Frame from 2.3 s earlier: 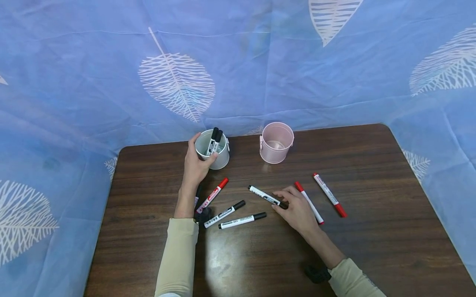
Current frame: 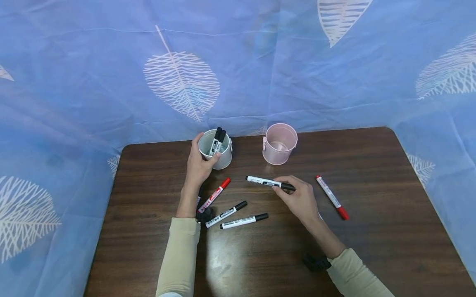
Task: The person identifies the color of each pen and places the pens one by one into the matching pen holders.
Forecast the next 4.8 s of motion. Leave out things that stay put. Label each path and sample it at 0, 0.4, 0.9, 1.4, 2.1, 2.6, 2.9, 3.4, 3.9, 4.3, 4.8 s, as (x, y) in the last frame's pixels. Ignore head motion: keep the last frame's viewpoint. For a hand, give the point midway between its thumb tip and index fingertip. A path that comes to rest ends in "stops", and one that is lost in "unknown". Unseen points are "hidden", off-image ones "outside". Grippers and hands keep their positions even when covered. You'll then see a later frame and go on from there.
white marker with black cap: (270, 183) (268, 179) (263, 171) (261, 166) (251, 156) (250, 154) (248, 153) (247, 149) (243, 146) stops
right hand: (280, 184) (278, 179) (273, 172) (270, 166) (260, 156) (259, 154) (256, 153) (255, 149) (251, 146) stops

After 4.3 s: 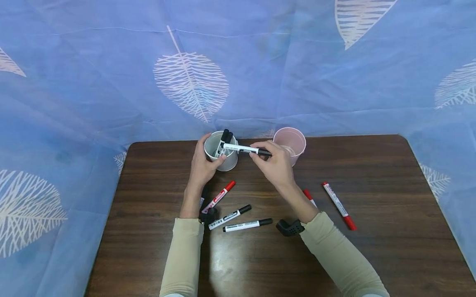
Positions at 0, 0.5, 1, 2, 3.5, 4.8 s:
white marker with black cap: (247, 149) (246, 148) (242, 147) (237, 146) (225, 153) (225, 153)
right hand: (257, 150) (256, 149) (252, 147) (246, 146) (246, 150) (256, 180)

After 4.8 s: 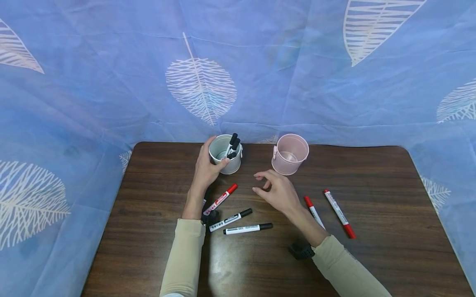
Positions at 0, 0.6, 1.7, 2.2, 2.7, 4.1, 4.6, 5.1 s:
white marker with black cap: (248, 229) (248, 229) (248, 229) (248, 229) (250, 229) (253, 209) (253, 202) (251, 187)
right hand: (259, 183) (261, 197) (263, 212) (261, 225) (262, 227) (267, 206) (267, 199) (266, 185)

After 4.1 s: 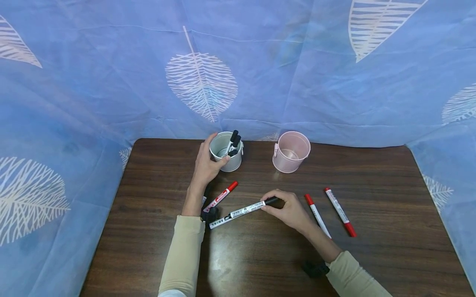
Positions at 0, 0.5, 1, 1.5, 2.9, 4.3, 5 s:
white marker with black cap: (254, 207) (253, 200) (252, 185) (253, 173) (252, 146) (246, 141) (244, 142)
right hand: (268, 204) (268, 197) (267, 183) (267, 171) (264, 144) (257, 139) (253, 139)

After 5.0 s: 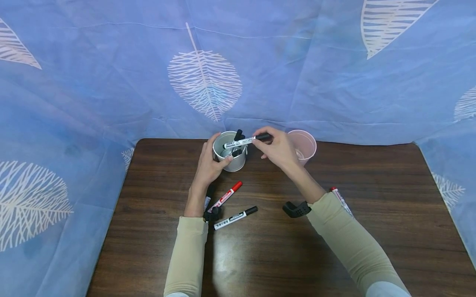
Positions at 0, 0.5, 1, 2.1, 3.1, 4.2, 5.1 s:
white marker with black cap: (248, 141) (228, 154) (228, 154) hidden hidden hidden hidden
left hand: (233, 145) (233, 145) (233, 145) (223, 149) (221, 162) (221, 178) (210, 195)
right hand: (258, 138) (256, 134) (254, 137) (247, 142) (243, 143) (238, 141) (238, 143)

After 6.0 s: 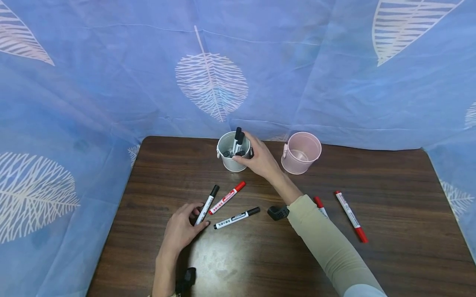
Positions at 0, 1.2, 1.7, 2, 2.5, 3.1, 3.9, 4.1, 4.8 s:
white marker with black cap: (207, 206) (203, 206) (202, 205) (199, 204) (193, 199) (191, 190) (194, 176) (195, 171) (194, 165)
left hand: (211, 215) (199, 208) (199, 207) (197, 205) (192, 199) (189, 191) (192, 176) (191, 172) (191, 165)

